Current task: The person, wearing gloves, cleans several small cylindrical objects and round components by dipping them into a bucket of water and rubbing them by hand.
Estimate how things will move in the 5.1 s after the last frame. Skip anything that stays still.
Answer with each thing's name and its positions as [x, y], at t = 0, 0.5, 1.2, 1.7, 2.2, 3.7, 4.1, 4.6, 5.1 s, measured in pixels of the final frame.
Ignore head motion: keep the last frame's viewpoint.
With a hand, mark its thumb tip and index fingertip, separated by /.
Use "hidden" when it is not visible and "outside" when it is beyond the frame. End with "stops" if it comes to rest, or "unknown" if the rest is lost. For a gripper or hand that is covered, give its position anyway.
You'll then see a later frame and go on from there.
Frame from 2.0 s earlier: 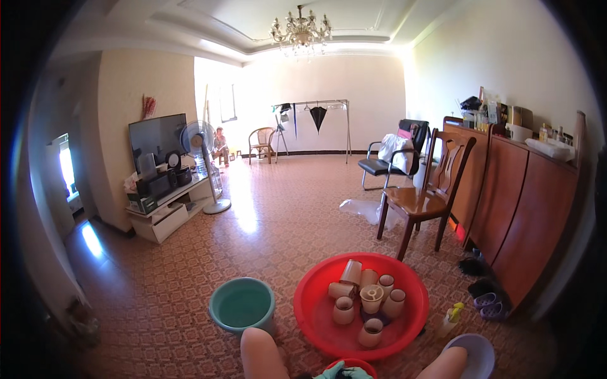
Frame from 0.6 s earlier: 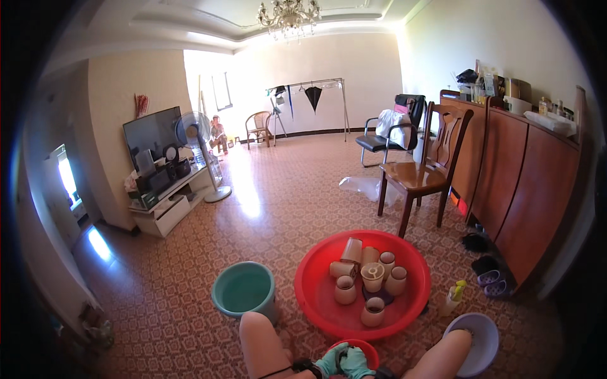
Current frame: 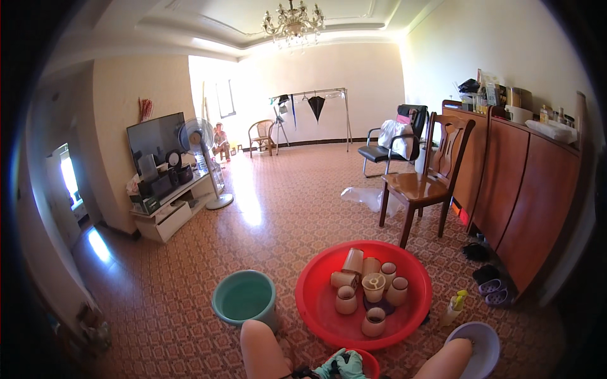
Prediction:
dark scouring cloth: [345, 357] [334, 361] [346, 363] [353, 364] hidden [340, 362] [345, 366] [347, 368] hidden
left hand: [341, 351]/[351, 355] [332, 349]/[343, 353] [339, 350]/[349, 360] [341, 351]/[344, 362] [354, 359]/[355, 366] [336, 347]/[348, 352] [348, 349]/[358, 355] stops
right hand: [338, 355]/[345, 351] [333, 353]/[336, 354] [340, 354]/[341, 365] [347, 355]/[349, 357] [350, 359]/[350, 360] [340, 358]/[340, 355] [344, 368]/[343, 364] [345, 359]/[343, 358] [340, 363]/[340, 364]

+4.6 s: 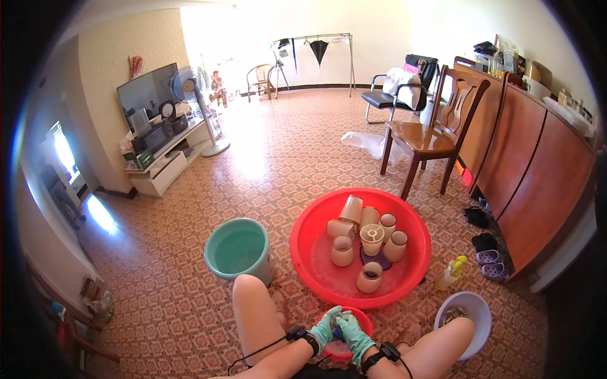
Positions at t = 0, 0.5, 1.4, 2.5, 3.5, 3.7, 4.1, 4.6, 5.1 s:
left hand: [339, 306]/[350, 311] [339, 310]/[348, 312] [332, 313]/[340, 319] [336, 308]/[347, 313] [337, 318]/[345, 320] [339, 319]/[346, 324] [327, 310]/[339, 314] [338, 307]/[351, 313] [330, 306]/[347, 312]
right hand: [337, 317]/[335, 316] [332, 322]/[332, 323] [344, 317]/[351, 316] [329, 319]/[329, 316] [345, 315]/[345, 314] [347, 313]/[346, 315] [357, 307]/[350, 313] [341, 310]/[339, 316] [330, 325]/[331, 319]

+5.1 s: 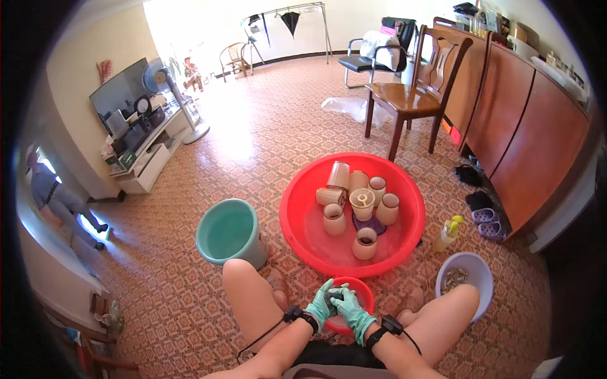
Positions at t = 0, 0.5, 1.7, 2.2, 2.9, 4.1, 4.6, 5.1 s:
clear glass dish: [332, 302] [335, 296] [348, 297] [351, 295] [350, 297] [344, 297] [344, 301] hidden
dark scouring cloth: [334, 298] [340, 291] [363, 289] [360, 288] [356, 287] [345, 289] [346, 297] [350, 284]
left hand: [329, 278]/[348, 283] [329, 275]/[347, 278] [342, 277]/[350, 285] [337, 278]/[349, 286] [343, 280]/[349, 290] [345, 277]/[355, 279] [342, 274]/[353, 281] [338, 280]/[347, 286]
right hand: [332, 298]/[333, 291] [336, 291]/[339, 283] [363, 284]/[361, 281] [362, 283]/[361, 286] [346, 284]/[347, 283] [344, 289]/[348, 286] [348, 282]/[344, 287] [341, 286]/[345, 284]

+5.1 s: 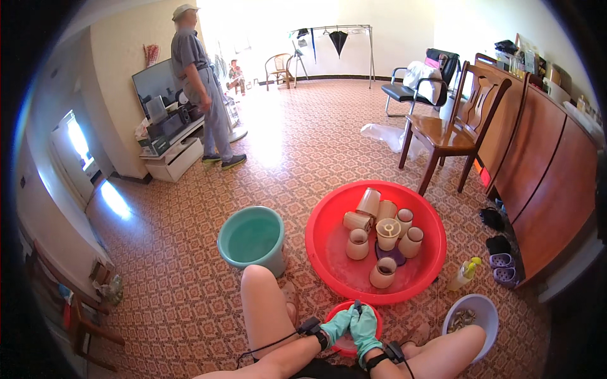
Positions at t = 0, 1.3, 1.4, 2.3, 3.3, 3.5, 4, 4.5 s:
clear glass dish: hidden [350, 320] [350, 320] [335, 302] [245, 254] hidden hidden hidden
dark scouring cloth: [358, 307] [365, 309] [366, 307] [352, 316] [357, 322] [358, 324] [355, 325] hidden
left hand: [347, 301]/[355, 308] [348, 296]/[365, 302] [346, 295]/[364, 302] [337, 286]/[346, 279] [254, 254]/[257, 253] [247, 263]/[249, 262] [258, 237]/[261, 236] [325, 229]/[326, 225]
right hand: [350, 308]/[354, 307] [365, 304]/[370, 301] [368, 304]/[374, 299] [362, 304]/[355, 307] [361, 329]/[366, 325] [355, 330]/[361, 325] [347, 331]/[351, 327] [338, 331]/[339, 327]

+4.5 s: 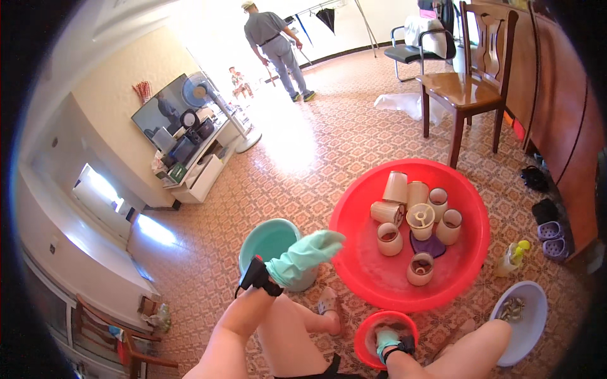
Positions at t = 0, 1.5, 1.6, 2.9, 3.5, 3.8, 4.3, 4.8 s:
clear glass dish: hidden [373, 343] [374, 336] [377, 335] [375, 333] [377, 336] [381, 338] [382, 334]
dark scouring cloth: hidden [393, 328] [390, 321] [376, 335] [378, 329] [376, 348] [389, 324] [398, 320]
left hand: [338, 246]/[341, 239] [382, 332]/[394, 333] [371, 309]/[392, 316] [381, 314]/[392, 318] [378, 314]/[388, 320] [382, 317]/[390, 315] [383, 315]/[392, 323] [382, 319]/[388, 324]
right hand: [378, 337]/[380, 331] [392, 331]/[394, 321] [399, 323]/[401, 316] [375, 336]/[373, 333] [377, 338]/[377, 330] [376, 331]/[374, 329] [391, 327]/[395, 322] [389, 324]/[397, 321]

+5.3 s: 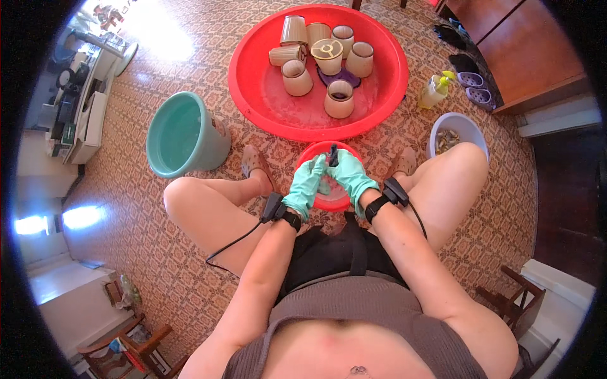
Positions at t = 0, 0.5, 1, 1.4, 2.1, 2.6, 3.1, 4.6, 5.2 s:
clear glass dish: [323, 169] [327, 169] [324, 172] [323, 170] [329, 163] [325, 159] [328, 159] [312, 164] [316, 155]
dark scouring cloth: [333, 156] [348, 145] [327, 166] [338, 151] [330, 180] [339, 158] [337, 179] [317, 169] [319, 166]
left hand: [321, 155]/[326, 162] [310, 145]/[324, 158] [320, 151]/[326, 158] [307, 151]/[319, 159] [317, 149]/[321, 163] [318, 155]/[326, 169] [317, 151]/[323, 167] [297, 143]/[319, 145] [304, 144]/[322, 144]
right hand: [323, 165]/[333, 159] [335, 142]/[348, 134] [325, 167]/[326, 162] [331, 153]/[335, 149] [329, 159]/[318, 156] [326, 153]/[327, 147] [328, 152]/[323, 151] [323, 172]/[315, 155] [326, 151]/[322, 146]

